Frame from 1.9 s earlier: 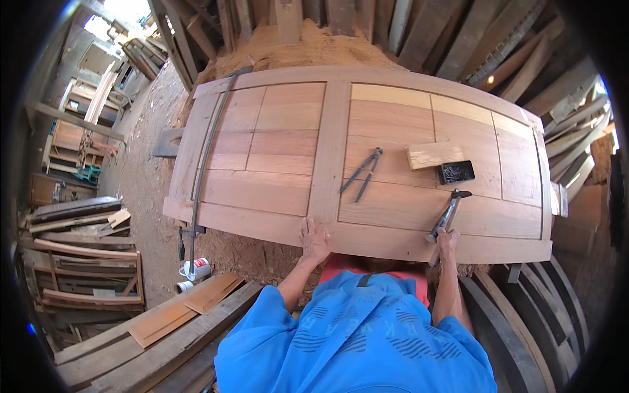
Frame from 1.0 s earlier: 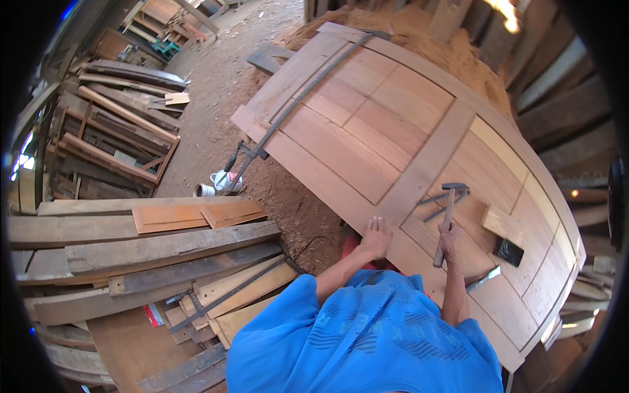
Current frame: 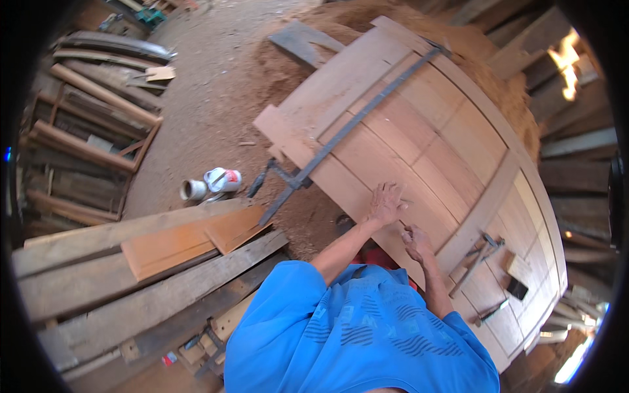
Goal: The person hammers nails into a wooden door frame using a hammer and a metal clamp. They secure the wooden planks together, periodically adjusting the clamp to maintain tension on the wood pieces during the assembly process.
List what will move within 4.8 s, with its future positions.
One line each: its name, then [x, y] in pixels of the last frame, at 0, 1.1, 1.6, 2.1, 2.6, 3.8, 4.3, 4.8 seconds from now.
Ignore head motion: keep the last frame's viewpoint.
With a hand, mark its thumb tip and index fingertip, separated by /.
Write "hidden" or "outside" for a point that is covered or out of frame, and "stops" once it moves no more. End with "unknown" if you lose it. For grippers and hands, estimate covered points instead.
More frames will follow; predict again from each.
left hand: [400, 203]/[399, 185] [278, 194]/[274, 195] [279, 194]/[276, 193] [276, 196]/[275, 194] [277, 196]/[273, 193] [272, 190]/[273, 187] [278, 196]/[277, 195] [291, 215]/[286, 214]
right hand: [402, 233]/[405, 228] [347, 209]/[382, 189] [352, 209]/[387, 189] [349, 208]/[385, 189] [346, 206]/[381, 186] [344, 205]/[379, 184] [347, 205]/[380, 186] [357, 128]/[364, 136]

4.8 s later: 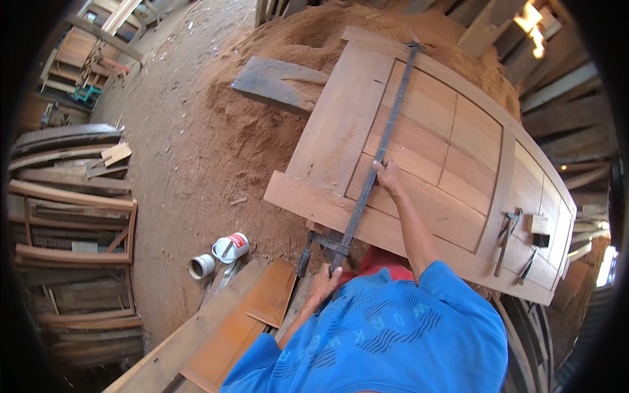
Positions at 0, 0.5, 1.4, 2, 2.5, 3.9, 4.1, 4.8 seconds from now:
long metal bar clamp: [375, 169] [379, 154] [368, 172] [365, 158] [326, 177] [344, 348] [333, 369] [316, 357]
left hand: [339, 270]/[333, 269] [335, 275]/[332, 275] [314, 263]/[304, 262] [292, 257]/[287, 256] [301, 294]/[283, 285] outside outside outside/[288, 391]
right hand: [375, 163]/[381, 167] [372, 137]/[373, 147] [366, 133]/[362, 142] [358, 124]/[355, 134] [307, 133]/[310, 146] [321, 331]/[327, 334] [308, 316]/[314, 316] [306, 288]/[312, 286]

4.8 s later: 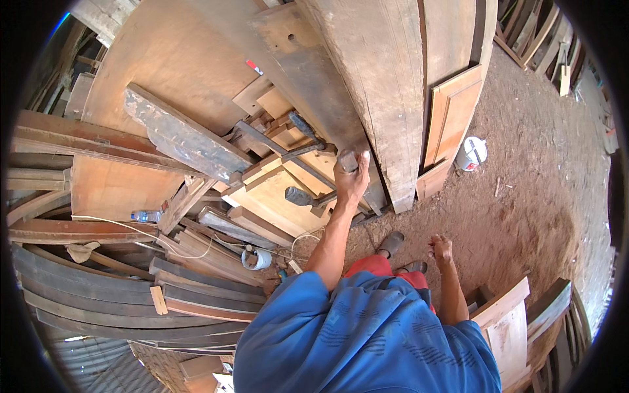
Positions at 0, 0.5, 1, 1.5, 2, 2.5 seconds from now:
long metal bar clamp: [344, 182] [325, 175] [314, 173] [314, 173] hidden hidden
left hand: [365, 152]/[359, 161] [321, 136]/[310, 139] [337, 158]/[333, 153] [378, 236]/[376, 231] [435, 223]/[436, 218] [457, 233]/[458, 228]
right hand: [435, 234]/[431, 238] [441, 242]/[437, 247] [438, 243]/[436, 248] [446, 255]/[445, 259] [471, 324]/[470, 325] [502, 292]/[500, 290]

